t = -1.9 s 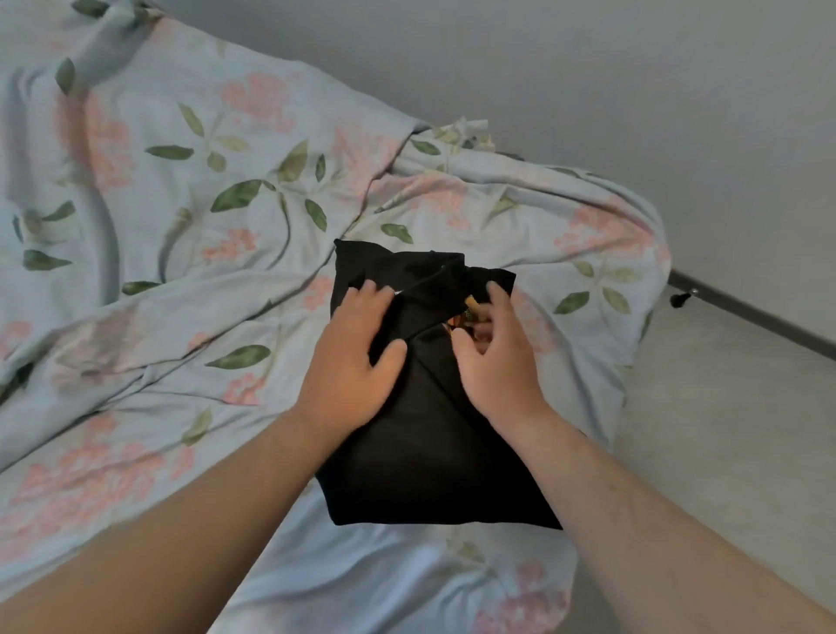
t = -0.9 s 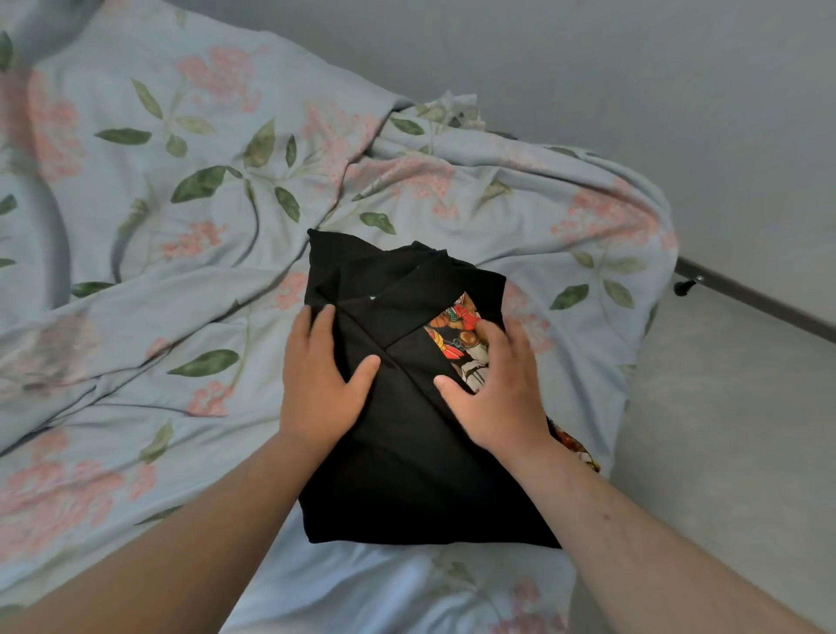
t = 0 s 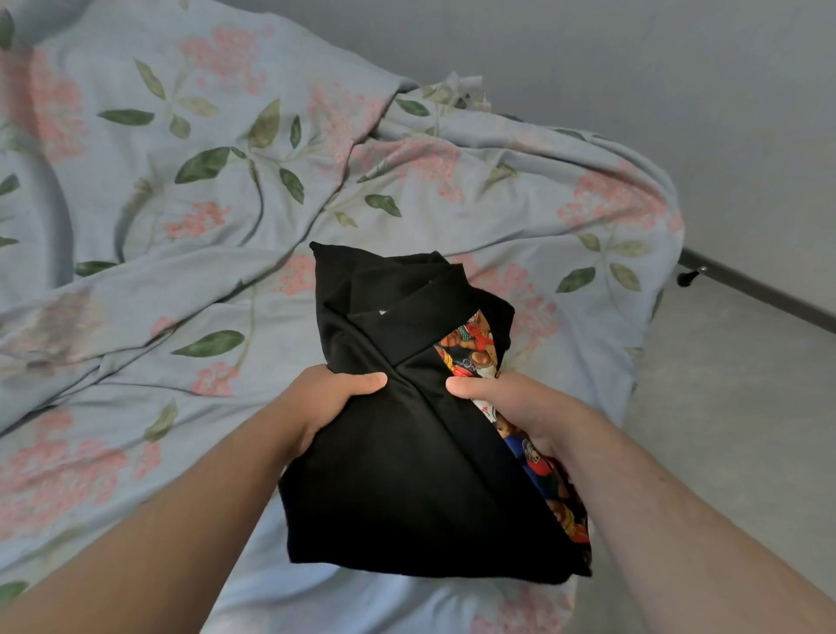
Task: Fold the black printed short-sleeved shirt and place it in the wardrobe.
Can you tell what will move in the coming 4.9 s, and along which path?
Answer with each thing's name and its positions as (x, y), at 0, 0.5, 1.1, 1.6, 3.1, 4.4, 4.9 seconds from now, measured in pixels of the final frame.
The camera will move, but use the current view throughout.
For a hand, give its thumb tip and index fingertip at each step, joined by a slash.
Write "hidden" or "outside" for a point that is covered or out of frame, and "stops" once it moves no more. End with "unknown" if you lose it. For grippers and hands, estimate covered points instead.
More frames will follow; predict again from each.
black printed short-sleeved shirt: (425, 421) (425, 429) (415, 428) (418, 422) (407, 452) (425, 430) (422, 438)
left hand: (387, 381)/(370, 386) (333, 469)/(319, 428) (374, 351)/(385, 330) (371, 376)/(373, 349) (382, 429)/(391, 361) (401, 393)/(370, 359) (398, 398)/(374, 357)
right hand: (444, 387)/(453, 397) (444, 400)/(452, 411) (460, 372)/(451, 364) (455, 369)/(455, 366) (426, 436)/(459, 382) (428, 443)/(467, 383) (434, 448)/(470, 382)

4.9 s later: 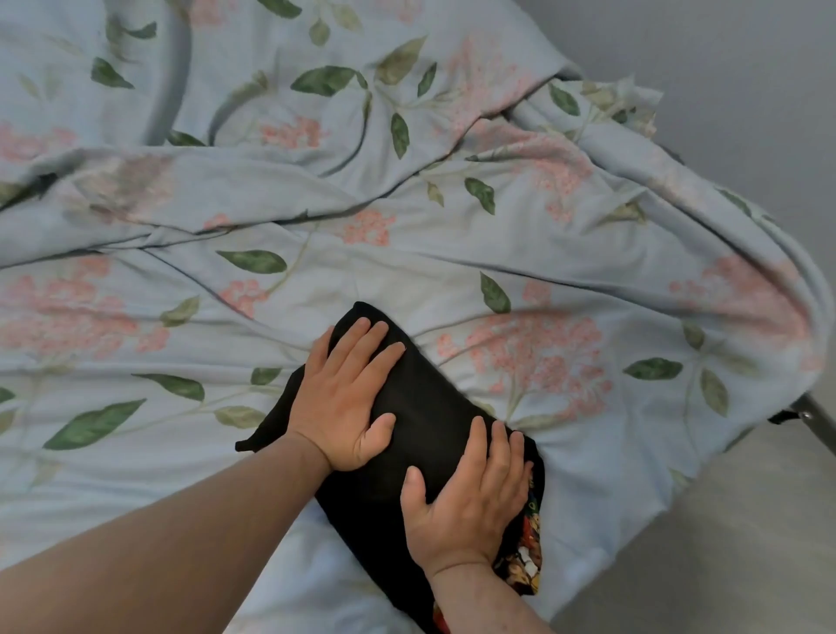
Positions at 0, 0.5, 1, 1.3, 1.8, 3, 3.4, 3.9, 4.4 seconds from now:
black printed short-sleeved shirt: (405, 451) (403, 458) (405, 461) (405, 479) outside hidden hidden hidden hidden
left hand: (400, 401)/(397, 346) (399, 406)/(397, 347) (362, 407)/(307, 359) (369, 463)/(355, 473) outside unknown
right hand: (412, 467)/(481, 419) (419, 465)/(483, 418) (426, 473)/(482, 425) (406, 465)/(456, 413) outside unknown

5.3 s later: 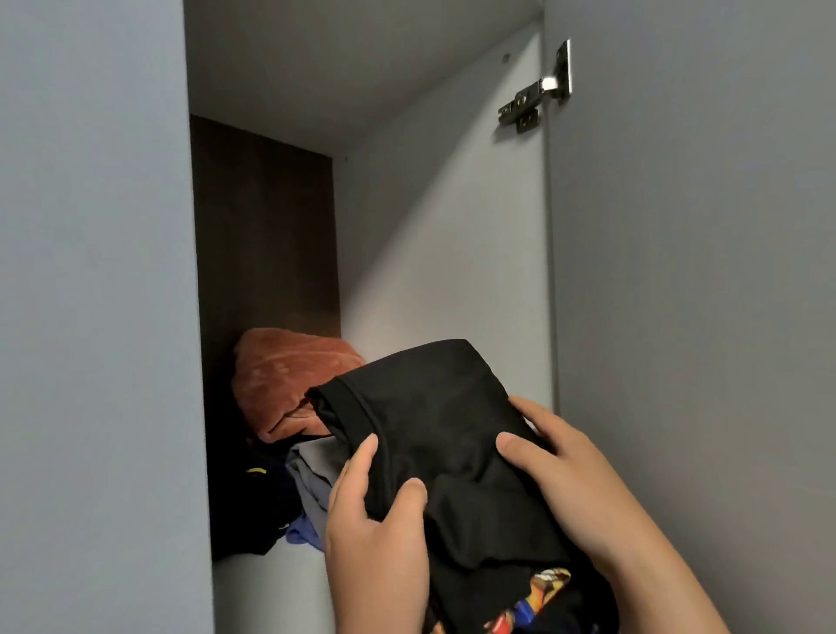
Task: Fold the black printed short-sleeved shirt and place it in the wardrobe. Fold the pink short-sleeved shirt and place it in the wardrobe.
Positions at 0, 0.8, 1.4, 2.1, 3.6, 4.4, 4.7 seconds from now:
black printed short-sleeved shirt: (460, 490) (413, 427) (392, 360) (362, 392) (345, 393) hidden hidden
left hand: (415, 479)/(383, 429) (359, 379)/(328, 350) (356, 326)/(335, 303) (337, 363)/(315, 357) (479, 482)/(469, 431) unknown
right hand: (498, 441)/(491, 396) (437, 358)/(419, 346) (405, 326)/(399, 308) (379, 369)/(380, 348) (520, 481)/(525, 428) unknown

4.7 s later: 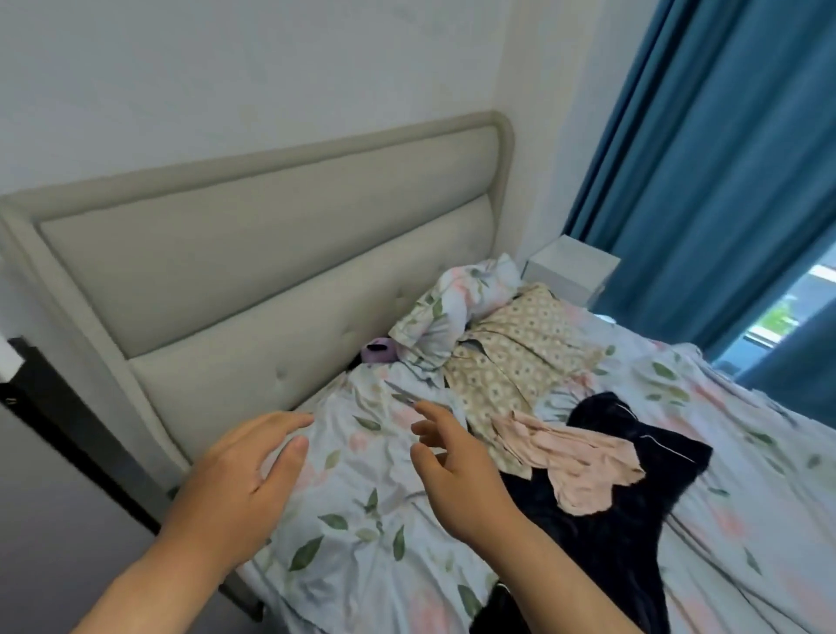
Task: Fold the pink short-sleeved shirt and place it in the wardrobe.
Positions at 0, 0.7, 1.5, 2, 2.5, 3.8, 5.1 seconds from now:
pink short-sleeved shirt with dog print: (575, 460) (575, 460) (575, 460) (571, 449) (603, 450) outside outside
left hand: (301, 440)/(317, 422) (548, 500)/(555, 486) (558, 491)/(559, 486) (539, 463)/(546, 448) (616, 500)/(625, 465) outside outside
right hand: (417, 438)/(411, 399) (690, 579)/(702, 535) (598, 528)/(612, 513) (580, 492)/(573, 495) (670, 469)/(652, 473) outside outside

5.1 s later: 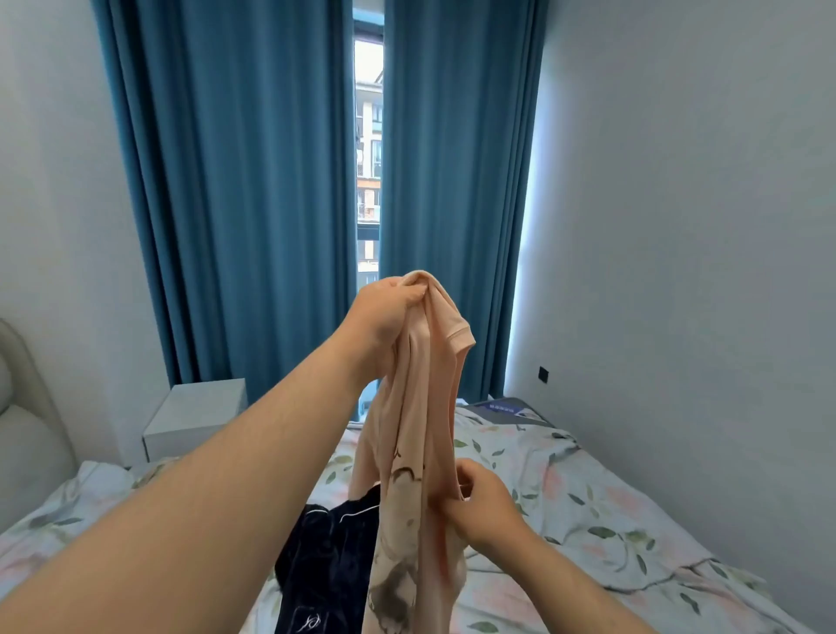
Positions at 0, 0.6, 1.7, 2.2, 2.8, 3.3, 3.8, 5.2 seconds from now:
pink short-sleeved shirt with dog print: (411, 471) (403, 474) outside outside outside outside outside outside
left hand: (420, 289)/(431, 295) (275, 320)/(290, 320) (533, 516)/(531, 530) (541, 580)/(546, 596) (542, 546)/(528, 548) (548, 548)/(527, 537) outside/(681, 623) (559, 592)/(552, 585)
right hand: (436, 497)/(432, 484) (538, 363)/(535, 398) (782, 601)/(781, 619) outside (679, 603)/(680, 607) (673, 600)/(672, 598) outside (620, 620)/(623, 610)

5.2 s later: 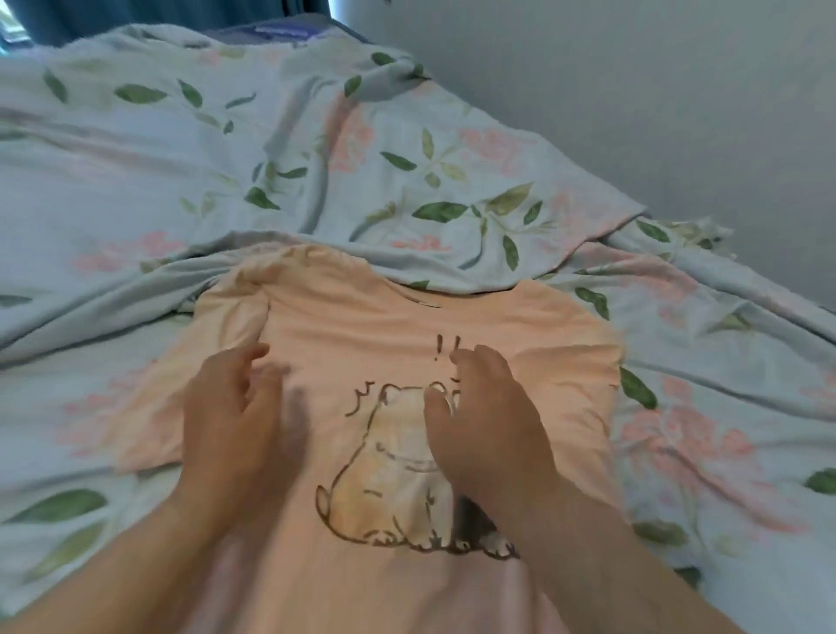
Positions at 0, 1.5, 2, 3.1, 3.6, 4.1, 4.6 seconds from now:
pink short-sleeved shirt with dog print: (392, 477) (354, 478) (373, 505) (399, 561) outside outside outside
left hand: (272, 365)/(273, 346) (124, 313)/(176, 330) (262, 318)/(307, 335) (310, 390)/(293, 383) outside outside outside
right hand: (432, 385)/(446, 355) (222, 347)/(177, 378) (364, 381)/(349, 362) (550, 395)/(555, 395) outside outside outside

